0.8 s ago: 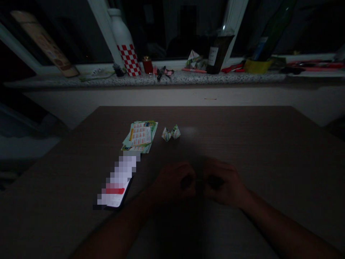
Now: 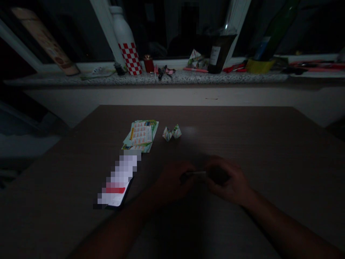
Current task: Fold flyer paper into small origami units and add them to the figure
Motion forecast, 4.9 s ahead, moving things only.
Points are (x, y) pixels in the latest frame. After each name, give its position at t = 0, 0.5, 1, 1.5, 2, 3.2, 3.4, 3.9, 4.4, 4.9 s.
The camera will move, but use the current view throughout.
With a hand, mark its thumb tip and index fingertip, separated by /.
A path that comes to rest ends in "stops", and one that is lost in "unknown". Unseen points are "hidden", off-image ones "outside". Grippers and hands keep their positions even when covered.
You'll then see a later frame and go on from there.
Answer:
small folded flyer paper piece: (198, 173) (198, 170) (200, 176) (199, 180) (195, 175) (191, 175) stops
left hand: (196, 178)/(196, 177) (192, 170)/(192, 168) (196, 181)/(197, 177) (198, 187)/(196, 184) (189, 168)/(189, 168) (186, 181)/(189, 177) (186, 178)/(188, 178) (185, 173)/(181, 175) stops
right hand: (208, 178)/(207, 174) (209, 173)/(209, 174) (205, 180)/(206, 183) (203, 186)/(207, 189) (205, 173)/(206, 177) (199, 180)/(192, 173) (198, 180)/(192, 173) (198, 174)/(196, 172) (194, 169)/(199, 172) (195, 169)/(199, 172)

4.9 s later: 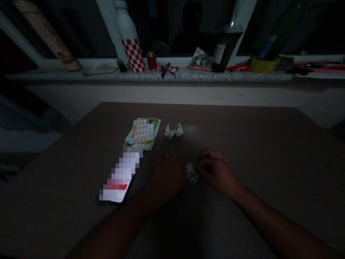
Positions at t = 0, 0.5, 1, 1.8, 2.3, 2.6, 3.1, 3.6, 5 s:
small folded flyer paper piece: (191, 173) (192, 173) (196, 176) (200, 175) (200, 177) (198, 182) (199, 177) (196, 175) (199, 174)
left hand: (186, 169)/(181, 171) (187, 169)/(183, 169) (189, 170)/(186, 171) (199, 170)/(197, 176) (200, 173)/(197, 180) (201, 171)/(200, 175) (199, 167)/(197, 171) (195, 164)/(194, 168) (196, 164)/(195, 169)
right hand: (196, 168)/(201, 171) (197, 167)/(192, 160) (197, 167)/(194, 167) (201, 172)/(199, 172) (201, 171)/(199, 175) (200, 175)/(200, 181) (198, 176)/(199, 183) (200, 175)/(199, 177) (198, 176)/(198, 178)

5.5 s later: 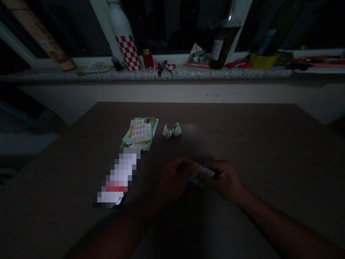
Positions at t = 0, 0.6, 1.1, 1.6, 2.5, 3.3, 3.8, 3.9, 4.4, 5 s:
small folded flyer paper piece: (202, 175) (204, 169) (204, 167) (205, 167) (200, 165) (195, 169) (195, 167) (196, 167) (193, 165) (200, 162)
left hand: (197, 165)/(196, 171) (201, 173)/(200, 174) (201, 171)/(200, 173) (199, 169)/(199, 171) (193, 165)/(193, 167) (189, 168)/(194, 169) (194, 165)/(195, 170) (195, 165)/(194, 170) (191, 162)/(191, 168) (191, 171)/(191, 161)
right hand: (197, 175)/(201, 181) (200, 171)/(201, 175) (201, 169)/(203, 176) (202, 167)/(202, 171) (207, 164)/(200, 166) (203, 167)/(198, 166) (201, 167)/(199, 170) (202, 167)/(200, 170) (207, 170)/(204, 162) (209, 167)/(206, 161)

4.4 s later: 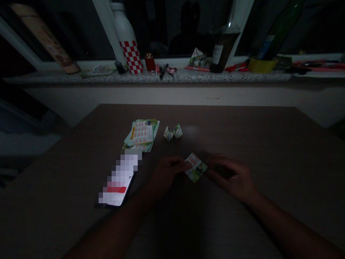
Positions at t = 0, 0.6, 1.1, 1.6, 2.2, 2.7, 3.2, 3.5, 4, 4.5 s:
small folded flyer paper piece: (195, 167) (202, 164) (198, 163) (197, 164) (197, 167) (197, 170) (197, 175) (198, 172) (202, 174) (202, 175)
left hand: (192, 164)/(192, 170) (192, 173)/(193, 163) (192, 170)/(191, 170) (194, 166)/(190, 173) (196, 167)/(195, 163) (196, 167)/(197, 168) (198, 170)/(197, 171) (195, 165)/(194, 168) (200, 168)/(199, 171) (200, 168)/(198, 173)
right hand: (208, 172)/(206, 164) (210, 169)/(207, 163) (208, 170)/(206, 167) (205, 166)/(207, 170) (204, 168)/(209, 174) (203, 170)/(209, 175) (202, 172)/(209, 176) (201, 174)/(203, 172) (201, 178)/(213, 194) (203, 176)/(214, 197)

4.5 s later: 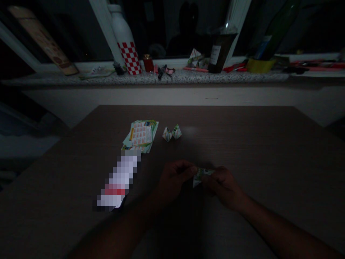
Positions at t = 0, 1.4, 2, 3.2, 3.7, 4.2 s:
small folded flyer paper piece: (201, 176) (202, 174) (201, 173) (199, 168) (198, 172) (201, 175)
left hand: (199, 168)/(197, 174) (198, 168)/(195, 175) (197, 167)/(195, 174) (193, 163)/(191, 172) (195, 166)/(193, 174) (197, 168)/(194, 175)
right hand: (202, 177)/(213, 197) (205, 177)/(213, 197) (201, 178)/(210, 198) (199, 181)/(209, 193) (201, 176)/(200, 186) (201, 176)/(201, 181)

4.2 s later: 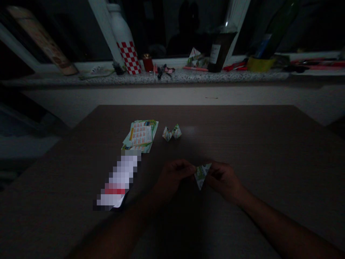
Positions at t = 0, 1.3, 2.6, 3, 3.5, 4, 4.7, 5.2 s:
small folded flyer paper piece: (202, 174) (198, 171) (199, 165) (198, 166) (199, 169) (198, 169) (198, 171) (197, 174)
left hand: (197, 168)/(194, 174) (192, 164)/(190, 172) (193, 165)/(196, 163) (193, 173)/(195, 162) (196, 175)/(197, 171) (196, 179)/(198, 163) (197, 185)/(202, 165) (200, 183)/(199, 166)
right hand: (201, 175)/(201, 181) (202, 170)/(204, 174) (199, 176)/(196, 173) (198, 179)/(194, 170) (197, 180)/(193, 176) (196, 181)/(196, 181) (197, 183)/(198, 183) (194, 192)/(193, 187)

